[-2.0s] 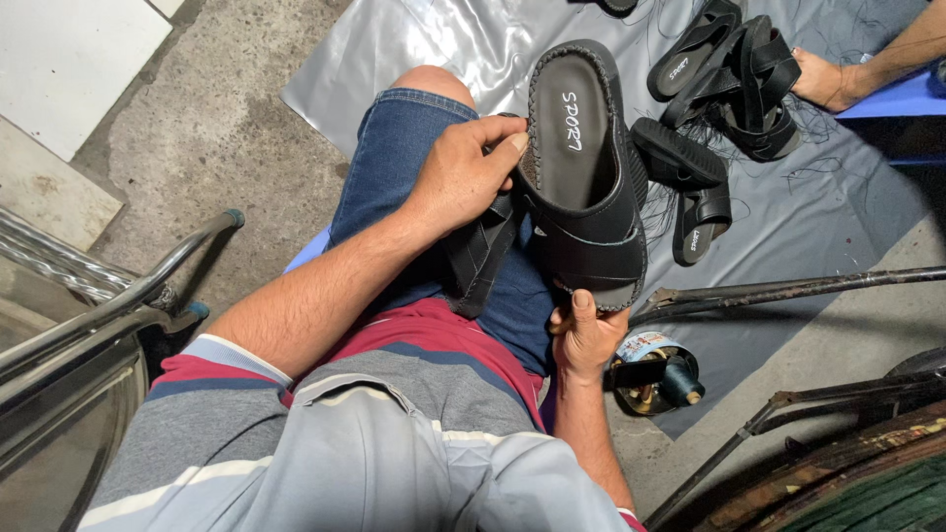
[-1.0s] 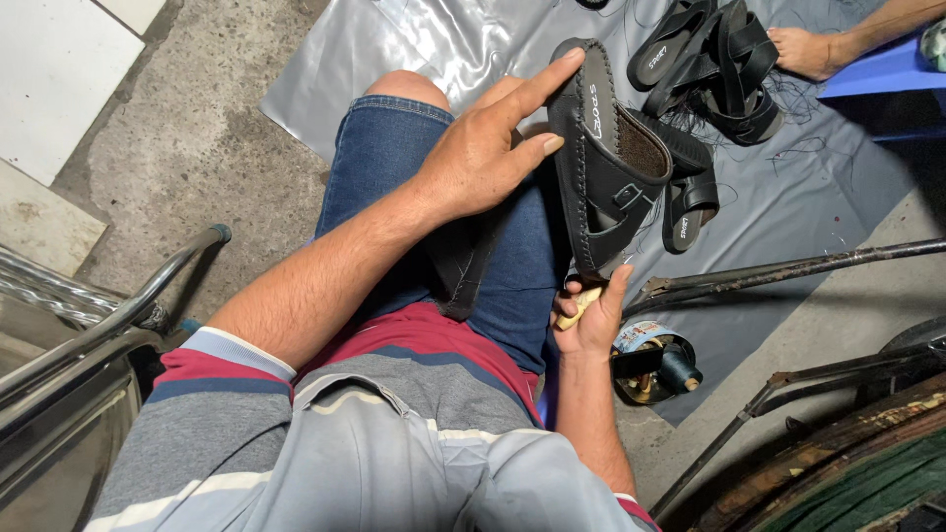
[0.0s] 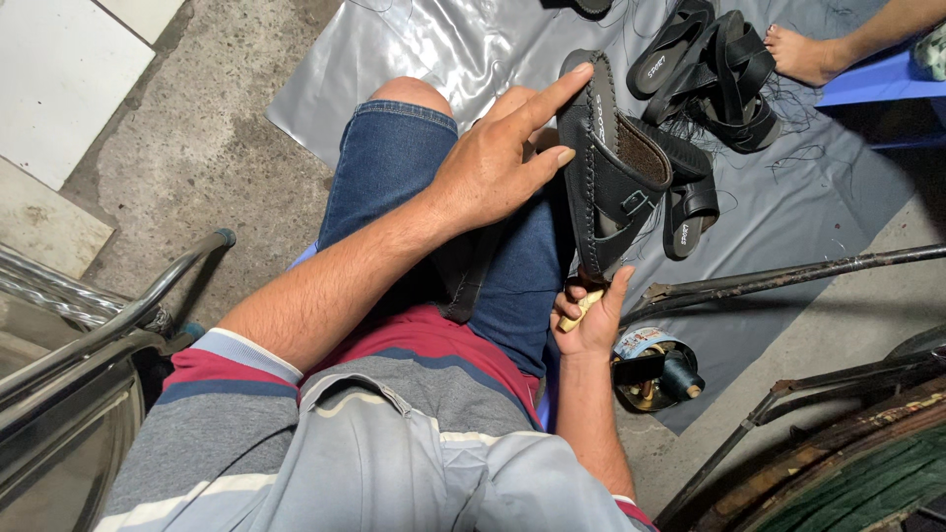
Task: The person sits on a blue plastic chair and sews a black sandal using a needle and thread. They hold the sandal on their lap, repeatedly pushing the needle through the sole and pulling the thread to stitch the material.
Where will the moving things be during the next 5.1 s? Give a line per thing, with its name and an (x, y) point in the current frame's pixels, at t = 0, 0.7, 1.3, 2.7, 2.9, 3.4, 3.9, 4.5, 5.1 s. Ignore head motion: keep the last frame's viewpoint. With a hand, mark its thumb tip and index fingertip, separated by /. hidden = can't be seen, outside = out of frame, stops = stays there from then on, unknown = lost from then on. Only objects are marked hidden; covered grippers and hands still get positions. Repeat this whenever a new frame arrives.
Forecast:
black SPORT sandal with buckle: (609, 170) (578, 173) (576, 175) (572, 178) (578, 173) (633, 162) outside stops
black cross-strap sandal: (466, 269) (466, 269) (466, 269) (466, 269) (466, 269) (466, 269) (473, 189) (477, 213) (460, 259)
yellow-handled stitching awl: (584, 307) (563, 319) (558, 323) (557, 324) (563, 320) (667, 222) (645, 107) (516, 302) (512, 329)
left hand: (562, 159)/(582, 72) (515, 135)/(532, 72) (507, 138)/(523, 72) (505, 150)/(518, 78) (521, 144)/(531, 72) (471, 219)/(481, 186) (433, 235)/(429, 209) (462, 269)/(451, 241) (447, 282)/(444, 283)
right hand: (631, 271)/(590, 273) (590, 285)/(643, 267) (580, 288)/(645, 274) (580, 287)/(644, 276) (595, 281)/(642, 260) (653, 196)/(692, 191) (620, 86)/(638, 66) (484, 292)/(505, 247) (481, 314)/(493, 281)

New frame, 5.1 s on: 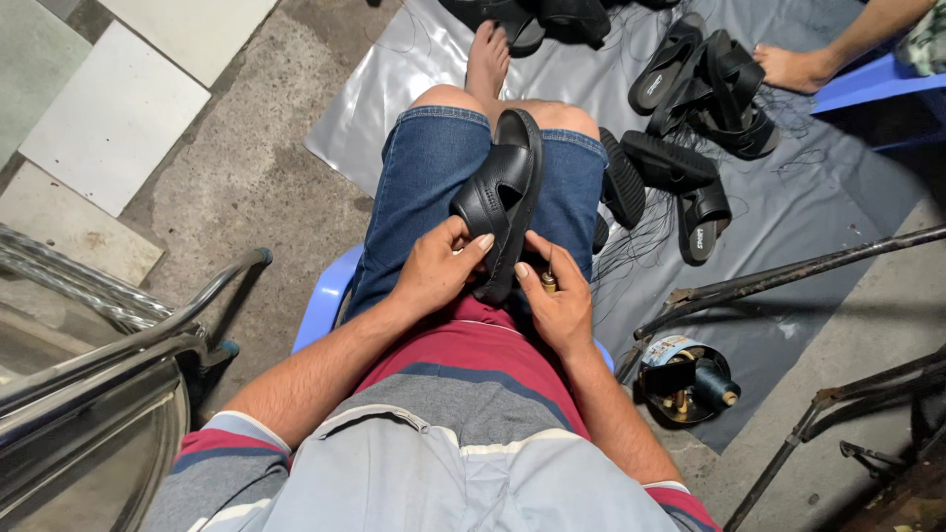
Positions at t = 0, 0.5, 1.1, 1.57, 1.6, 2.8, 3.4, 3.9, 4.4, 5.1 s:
yellow-handled stitching awl: (548, 278) (556, 262) (562, 281) (552, 275) (551, 274) (539, 287) (532, 295) (528, 297) (544, 275) (564, 272)
left hand: (485, 240)/(482, 244) (486, 232)/(481, 240) (501, 262)/(490, 240) (499, 263)/(488, 249) (499, 263)/(488, 249) (495, 280)/(488, 257) (490, 280)/(484, 265) (483, 279)/(477, 268) (486, 243)/(487, 245) (488, 263)/(489, 216)
right hand: (519, 266)/(529, 233) (528, 251)/(533, 225) (531, 268)/(531, 261) (525, 264)/(522, 260) (524, 264)/(522, 259) (514, 279)/(511, 278) (507, 283)/(505, 281) (502, 283)/(502, 278) (523, 261)/(520, 261) (552, 237)/(546, 216)

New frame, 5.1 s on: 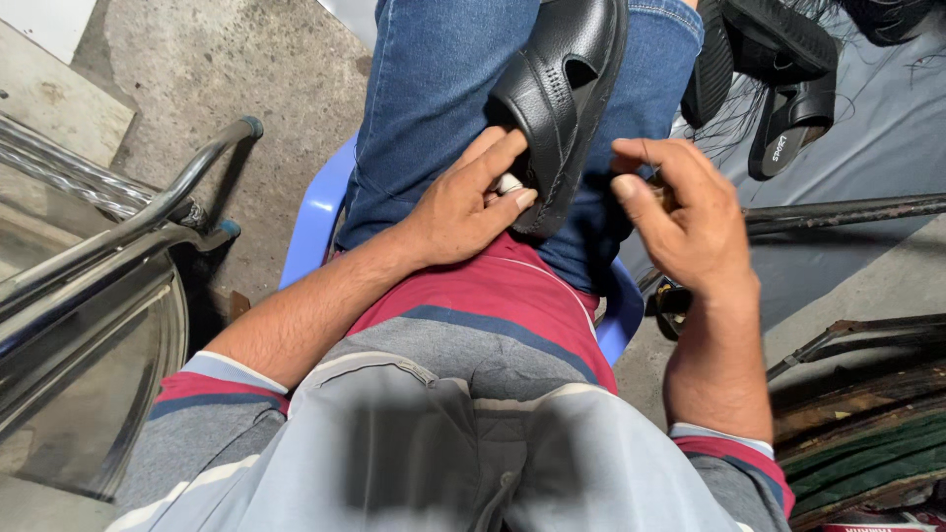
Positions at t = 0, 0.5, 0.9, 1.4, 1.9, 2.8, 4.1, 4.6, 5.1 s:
black cross-strap sandal: (563, 100) (601, 86) (615, 72) (618, 61) (608, 60) (546, 97) stops
yellow-handled stitching awl: (624, 219) (641, 215) (637, 238) (636, 240) (632, 236) (621, 224) (562, 161) (549, 164) hidden
left hand: (526, 199)/(537, 133) (624, 181)/(622, 166) (658, 171)/(623, 169) (618, 171)/(616, 164) (620, 157)/(620, 155) (522, 201)/(521, 147) (531, 176)/(522, 164) (537, 182)/(527, 167) (493, 192)/(504, 185)
right hand: (623, 179)/(620, 147) (636, 185)/(639, 153) (641, 191)/(647, 173) (644, 193)/(651, 153) (642, 189)/(648, 152) (584, 212)/(586, 180) (589, 187)/(564, 163) (582, 186)/(555, 167) (572, 181)/(558, 161)

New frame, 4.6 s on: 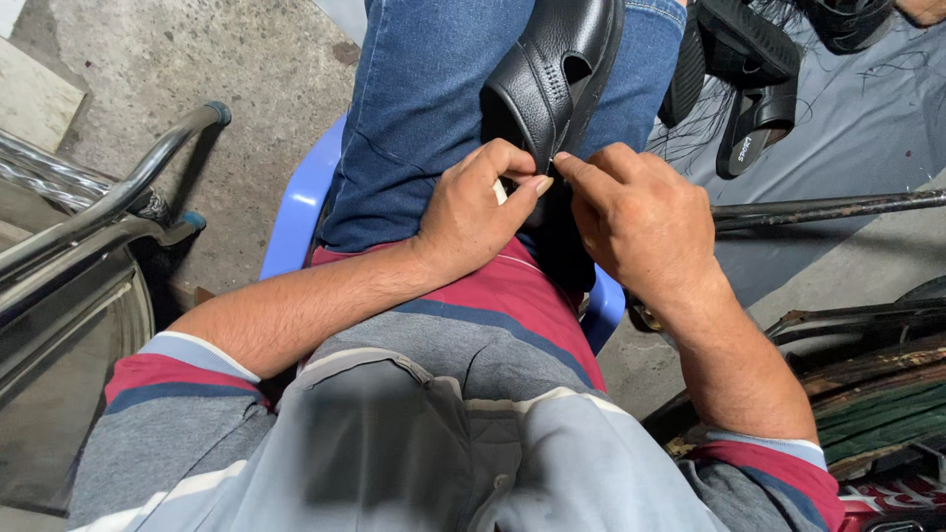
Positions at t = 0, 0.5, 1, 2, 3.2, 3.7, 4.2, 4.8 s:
black cross-strap sandal: (553, 89) (556, 88) (562, 83) (562, 64) (557, 81) (558, 84) stops
yellow-handled stitching awl: (556, 163) hidden hidden hidden hidden (637, 186) (599, 174) (604, 194)
black sewing thread: hidden hidden (524, 172) hidden (608, 171) (518, 172) (538, 201) (543, 172)
left hand: (541, 181)/(532, 165) (499, 190)/(509, 183) (524, 186)/(537, 169) (581, 206)/(593, 135) (535, 209)/(543, 205) (503, 185)/(512, 155) (514, 286)/(520, 289) (516, 168)/(537, 167)
right hand: (588, 186)/(562, 166) (580, 181)/(567, 160) (586, 178)/(566, 164) (660, 192)/(633, 145) (814, 224)/(800, 210) (591, 183)/(621, 144) (569, 167)/(568, 157) (570, 171)/(567, 163)

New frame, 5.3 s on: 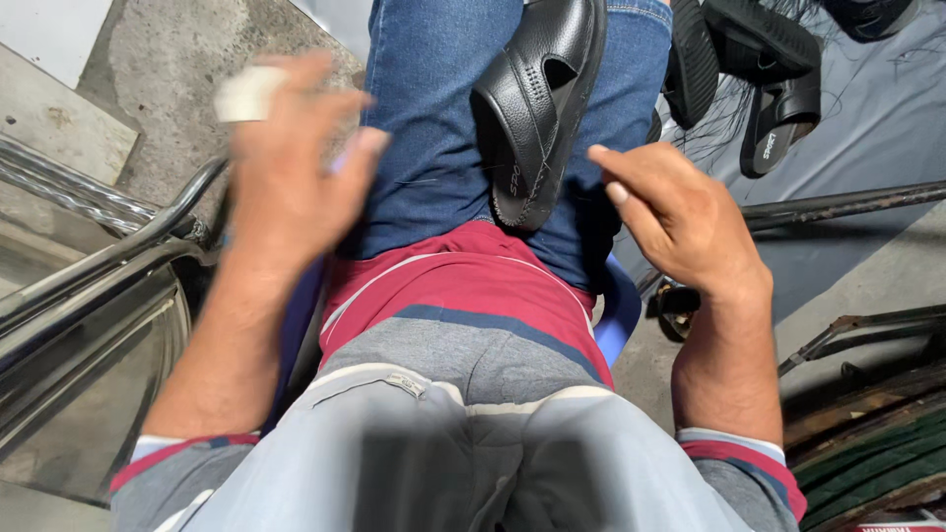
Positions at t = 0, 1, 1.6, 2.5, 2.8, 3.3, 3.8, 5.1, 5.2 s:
black cross-strap sandal: (540, 98) (539, 89) (535, 86) (555, 76) (559, 73) (556, 64) (552, 66) (546, 73) (543, 77)
yellow-handled stitching awl: (580, 178) (556, 156) hidden hidden hidden hidden hidden hidden hidden
left hand: (381, 134)/(366, 103) (524, 176)/(515, 173) (528, 173)/(541, 170) (589, 171)/(588, 130) (589, 168)/(585, 132) (580, 166)/(579, 125) (576, 176)/(566, 141) (516, 174)/(552, 138) (503, 178)/(561, 138)
right hand: (614, 189)/(594, 153) (598, 175)/(559, 147) (578, 177)/(553, 152) (616, 164)/(590, 143) (612, 161)/(591, 144) (597, 151)/(583, 142) (584, 154)/(581, 144) (575, 175)/(563, 161) (608, 195)/(580, 164)

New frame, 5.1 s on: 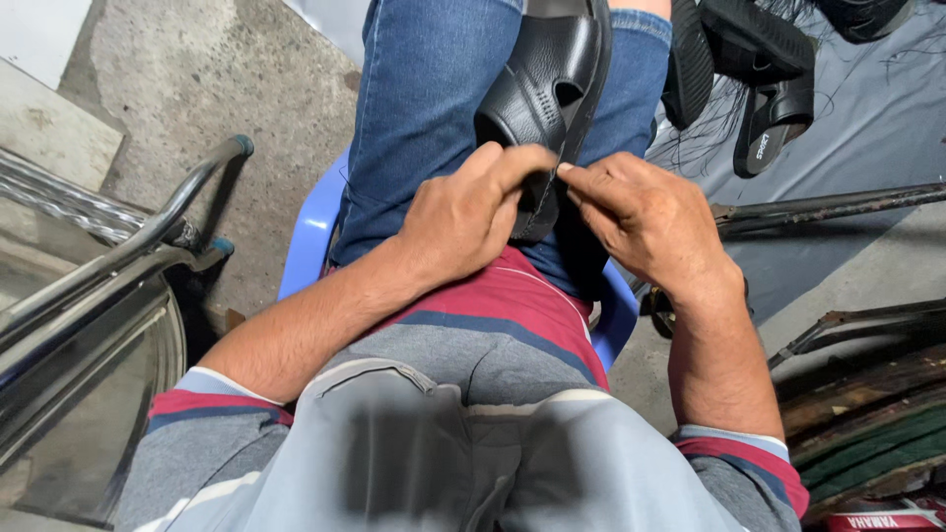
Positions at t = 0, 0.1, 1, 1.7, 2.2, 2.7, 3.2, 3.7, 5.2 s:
yellow-handled stitching awl: hidden hidden (638, 204) (604, 213) (606, 206) (609, 199) (611, 185) (611, 188) (566, 176)
black sewing thread: hidden hidden hidden (556, 207) (584, 188) (524, 207) (564, 170) (563, 171) hidden
left hand: (514, 195)/(550, 161) (500, 198)/(559, 159) (570, 188)/(576, 180) (545, 217)/(553, 214) (520, 229)/(529, 219) (494, 214)/(503, 210) (504, 213)/(500, 165) (495, 182)/(503, 202) (517, 218)/(513, 175)
right hand: (572, 195)/(561, 181) (606, 214)/(578, 184) (600, 175)/(593, 154) (571, 208)/(575, 199) (920, 228)/(924, 202) (572, 186)/(574, 179) (584, 158)/(584, 149) (583, 160)/(581, 153) (596, 201)/(573, 170)

